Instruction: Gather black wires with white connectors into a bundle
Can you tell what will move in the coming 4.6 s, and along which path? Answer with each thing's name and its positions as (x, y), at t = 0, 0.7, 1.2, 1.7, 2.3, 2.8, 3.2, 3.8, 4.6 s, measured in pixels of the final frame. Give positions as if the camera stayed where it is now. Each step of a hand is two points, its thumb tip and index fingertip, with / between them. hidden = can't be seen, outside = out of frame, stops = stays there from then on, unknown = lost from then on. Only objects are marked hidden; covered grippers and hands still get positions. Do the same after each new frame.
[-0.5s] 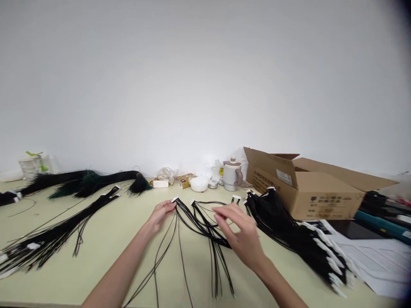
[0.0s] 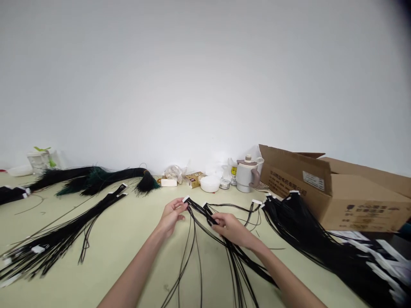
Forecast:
black wire harness with white connectors: (209, 228) (199, 236) (202, 237) (190, 216) (195, 215) (198, 212) (219, 255) (214, 250) (223, 242)
left hand: (188, 204)/(187, 201) (176, 199)/(171, 193) (177, 199)/(178, 197) (158, 197)/(162, 196) (161, 192)/(166, 192) (162, 193)/(167, 193) (200, 209)/(207, 210) (207, 216)/(210, 212) (198, 217)/(195, 220)
right hand: (212, 227)/(209, 225) (207, 250)/(202, 228) (208, 241)/(204, 218) (225, 209)/(219, 213) (233, 203)/(228, 199) (236, 204)/(230, 197) (233, 201)/(226, 203) (220, 207)/(214, 212) (224, 207)/(221, 212)

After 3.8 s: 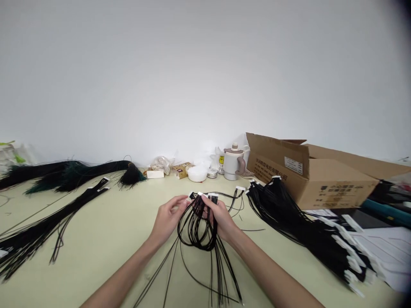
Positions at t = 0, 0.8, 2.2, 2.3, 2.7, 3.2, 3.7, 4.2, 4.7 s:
black wire harness with white connectors: (198, 237) (208, 229) (211, 253) (212, 254) (190, 221) (201, 198) (197, 198) (199, 200) (195, 202)
left hand: (189, 205)/(192, 201) (179, 207)/(176, 210) (198, 211)/(196, 221) (200, 211)/(196, 222) (174, 204)/(174, 205) (189, 202)/(192, 203) (186, 204)/(189, 205) stops
right hand: (202, 196)/(197, 201) (207, 195)/(205, 200) (197, 208)/(201, 216) (196, 209)/(201, 217) (207, 211)/(208, 213) (217, 187)/(214, 176) (200, 218)/(191, 219) (200, 220)/(191, 222) (216, 206)/(210, 202)

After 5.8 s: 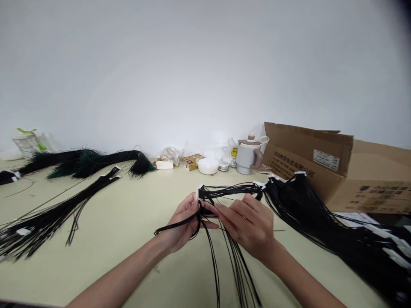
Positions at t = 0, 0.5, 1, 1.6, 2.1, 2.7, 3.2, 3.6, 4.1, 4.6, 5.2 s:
black wire harness with white connectors: (215, 195) (215, 196) (215, 198) (216, 202) (218, 202) (215, 203) (214, 205) (208, 198) stops
left hand: (199, 200)/(207, 203) (200, 202)/(207, 204) (202, 202)/(209, 206) (207, 206)/(210, 211) (209, 208)/(212, 213) (206, 207)/(212, 207) (206, 207)/(211, 210) (201, 201)/(201, 199) (201, 205)/(199, 203) (198, 199)/(196, 203) (201, 199)/(203, 206)
right hand: (219, 210)/(218, 209) (218, 210)/(215, 206) (219, 210)/(213, 206) (218, 210)/(211, 210) (221, 211)/(213, 211) (221, 211)/(214, 208) (219, 214)/(211, 211) (216, 213)/(205, 208) (206, 222)/(202, 223) (234, 190)/(228, 191) (219, 206)/(215, 206)

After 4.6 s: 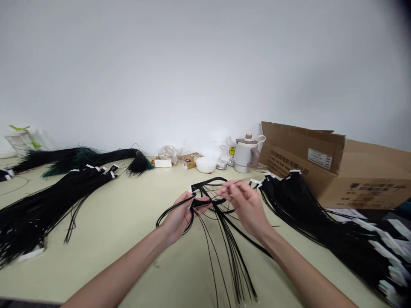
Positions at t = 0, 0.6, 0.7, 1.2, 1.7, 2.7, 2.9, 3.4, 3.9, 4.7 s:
black wire harness with white connectors: (205, 197) (208, 196) (208, 196) (208, 196) (208, 196) (209, 199) (209, 199) (210, 197) (214, 204) (201, 191)
left hand: (196, 196)/(195, 200) (199, 196)/(201, 203) (201, 196)/(202, 204) (201, 198)/(204, 203) (201, 198)/(204, 204) (202, 201)/(201, 208) (203, 202)/(201, 210) (193, 194)/(193, 196) (198, 197)/(199, 202) (191, 192)/(191, 192)
right hand: (232, 187)/(225, 188) (217, 203)/(213, 203) (213, 206)/(210, 206) (215, 205)/(213, 208) (215, 206)/(213, 209) (214, 207)/(210, 210) (214, 207)/(210, 209) (231, 187)/(230, 183) (238, 184)/(239, 182) (211, 211)/(202, 208)

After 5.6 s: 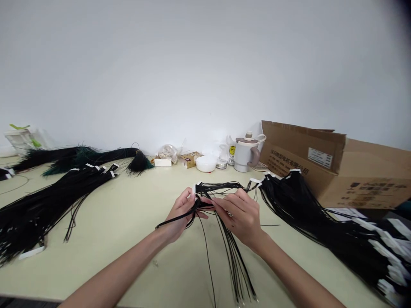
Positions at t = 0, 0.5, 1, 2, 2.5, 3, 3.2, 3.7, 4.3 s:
black wire harness with white connectors: (205, 195) (205, 195) (205, 195) (209, 200) (198, 191) (198, 192) (201, 193) (206, 196) (206, 196)
left hand: (197, 194)/(201, 199) (197, 195)/(202, 199) (197, 195)/(201, 198) (203, 199)/(206, 206) (190, 191)/(188, 192) (190, 189)/(190, 194) (194, 192)/(196, 197) (199, 195)/(203, 201) (199, 198)/(202, 202)
right hand: (216, 203)/(215, 202) (217, 203)/(215, 203) (222, 200)/(217, 198) (213, 206)/(209, 204) (206, 214)/(197, 213) unknown

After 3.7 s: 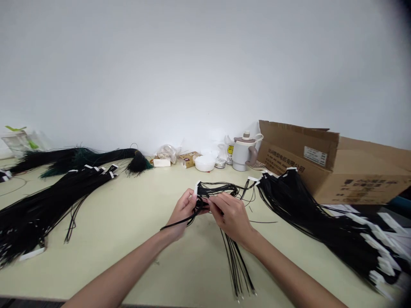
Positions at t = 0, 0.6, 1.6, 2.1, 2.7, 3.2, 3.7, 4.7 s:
black wire harness with white connectors: (205, 195) (205, 195) (199, 218) (328, 152) (313, 191) hidden hidden hidden
black wire harness with white connectors and loose ends: (229, 242) (229, 242) (229, 242) (229, 242) (229, 242) (229, 242) (221, 215) (213, 217)
left hand: (198, 194)/(202, 200) (198, 197)/(201, 201) (193, 191)/(194, 196) (207, 229)/(224, 221) (204, 219)/(213, 210) (195, 204)/(198, 202) (194, 202)/(196, 202) (192, 194)/(191, 196)
right hand: (211, 203)/(210, 205) (212, 202)/(211, 205) (206, 210)/(206, 210) (364, 100)/(347, 107) (339, 200)/(346, 205) (232, 213)/(235, 208) (253, 188)/(251, 178) (237, 171)/(236, 171)

